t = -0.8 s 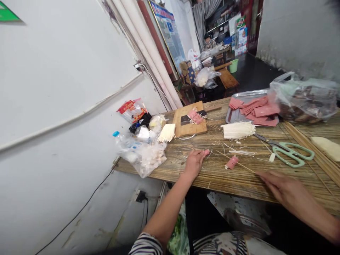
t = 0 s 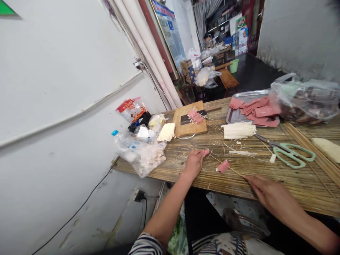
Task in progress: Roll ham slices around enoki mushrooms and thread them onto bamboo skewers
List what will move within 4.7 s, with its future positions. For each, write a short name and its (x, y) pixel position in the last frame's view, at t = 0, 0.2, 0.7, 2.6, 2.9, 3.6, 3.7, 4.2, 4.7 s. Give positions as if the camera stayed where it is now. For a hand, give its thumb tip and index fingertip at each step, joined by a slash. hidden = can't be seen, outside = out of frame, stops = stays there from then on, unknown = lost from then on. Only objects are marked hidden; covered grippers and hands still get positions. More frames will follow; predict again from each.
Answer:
bamboo skewer: (233, 169) (233, 170) (234, 170) (228, 168) (224, 165) (216, 160) (215, 159) (215, 159) (222, 160)
ham and enoki roll: (223, 166) (223, 167) (223, 166) (219, 166) (216, 163) (209, 157) (209, 156) (208, 156) (212, 155)

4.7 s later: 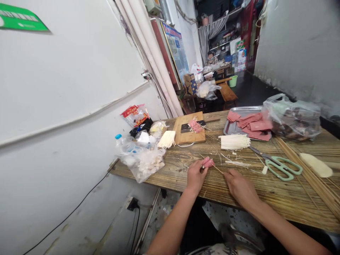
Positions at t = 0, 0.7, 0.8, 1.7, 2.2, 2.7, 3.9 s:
bamboo skewer: (217, 169) (256, 172) (258, 173) (261, 180) stops
ham and enoki roll: (209, 164) (242, 167) (244, 169) stops
ham and enoki roll: (205, 161) (237, 164) (239, 166) stops
pink ham slice: hidden hidden hidden (250, 128) (198, 160) (203, 176) (203, 176)
left hand: (207, 167)/(209, 160) (240, 172)/(241, 162) (244, 174)/(244, 163) (195, 172)/(196, 166) (188, 171)/(188, 164) (189, 171)/(190, 164) (193, 172)/(193, 165)
right hand: (228, 177)/(225, 180) (271, 183)/(263, 184) (274, 179)/(267, 179) (247, 130)/(248, 130) (198, 164)/(198, 166) (223, 149)/(228, 150) (223, 146)/(224, 148)

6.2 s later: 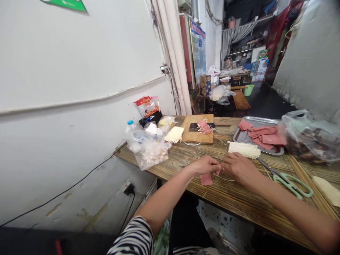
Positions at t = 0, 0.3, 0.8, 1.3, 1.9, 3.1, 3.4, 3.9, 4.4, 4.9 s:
pink ham slice: (206, 178) (206, 178) (206, 178) (206, 178) (206, 178) (203, 171) stops
small bunch of enoki mushrooms: (219, 169) (219, 166) (219, 163) (212, 164) (206, 172) (206, 176) (206, 176) hidden hidden hidden
left hand: (225, 169)/(220, 174) (221, 167)/(217, 173) (218, 165)/(220, 170) (211, 165)/(217, 169) (206, 173)/(207, 173) (208, 182)/(208, 182) (207, 180)/(209, 181) stops

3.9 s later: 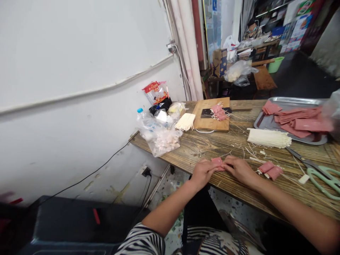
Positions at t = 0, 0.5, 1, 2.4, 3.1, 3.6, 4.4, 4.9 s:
pink ham slice: (217, 163) (219, 163) (218, 162) (223, 163) (222, 164) (224, 163) stops
left hand: (219, 168)/(224, 168) (223, 171)/(224, 169) (221, 170)/(223, 169) (221, 166)/(222, 167) (218, 166)/(220, 163) (219, 167)/(220, 166) stops
right hand: (222, 164)/(224, 171) (222, 163)/(223, 169) (223, 172)/(217, 170) (219, 165)/(222, 166) (220, 166)/(218, 168) (217, 164)/(220, 166) stops

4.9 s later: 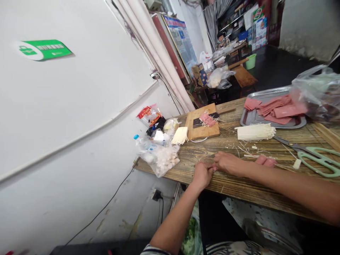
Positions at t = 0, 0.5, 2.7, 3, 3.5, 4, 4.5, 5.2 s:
bamboo skewer: (288, 169) hidden hidden (286, 178) (274, 178) stops
ham and enoki roll: (269, 163) hidden hidden (267, 173) (257, 172) stops
ham and enoki roll: (261, 160) hidden hidden (258, 170) (248, 168) stops
pink ham slice: (214, 167) (215, 167) (232, 157) stops
left hand: (215, 167)/(218, 171) (217, 168)/(217, 169) (233, 159)/(237, 156) stops

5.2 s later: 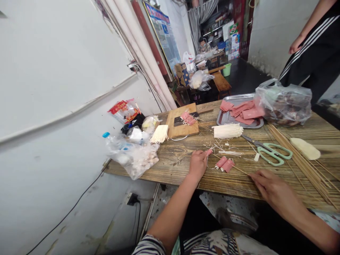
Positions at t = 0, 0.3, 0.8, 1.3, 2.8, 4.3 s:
bamboo skewer: (239, 169) (238, 169) (236, 168) (232, 166) (234, 167) (234, 167)
ham and enoki roll: (227, 165) (227, 165) (225, 164) (221, 162) (217, 158) (216, 157)
ham and enoki roll: (221, 162) (221, 162) (219, 161) (216, 159) (213, 155) (211, 155)
left hand: (209, 153)/(212, 152) (209, 153)/(212, 153) (209, 153)/(212, 152) (209, 153)/(212, 151) (213, 162)/(210, 152) (213, 162)/(212, 151)
right hand: (252, 181)/(248, 180) (251, 181)/(249, 184) (249, 179)/(247, 182) (244, 175)/(242, 177) (333, 167)/(337, 177) (322, 163)/(329, 176)

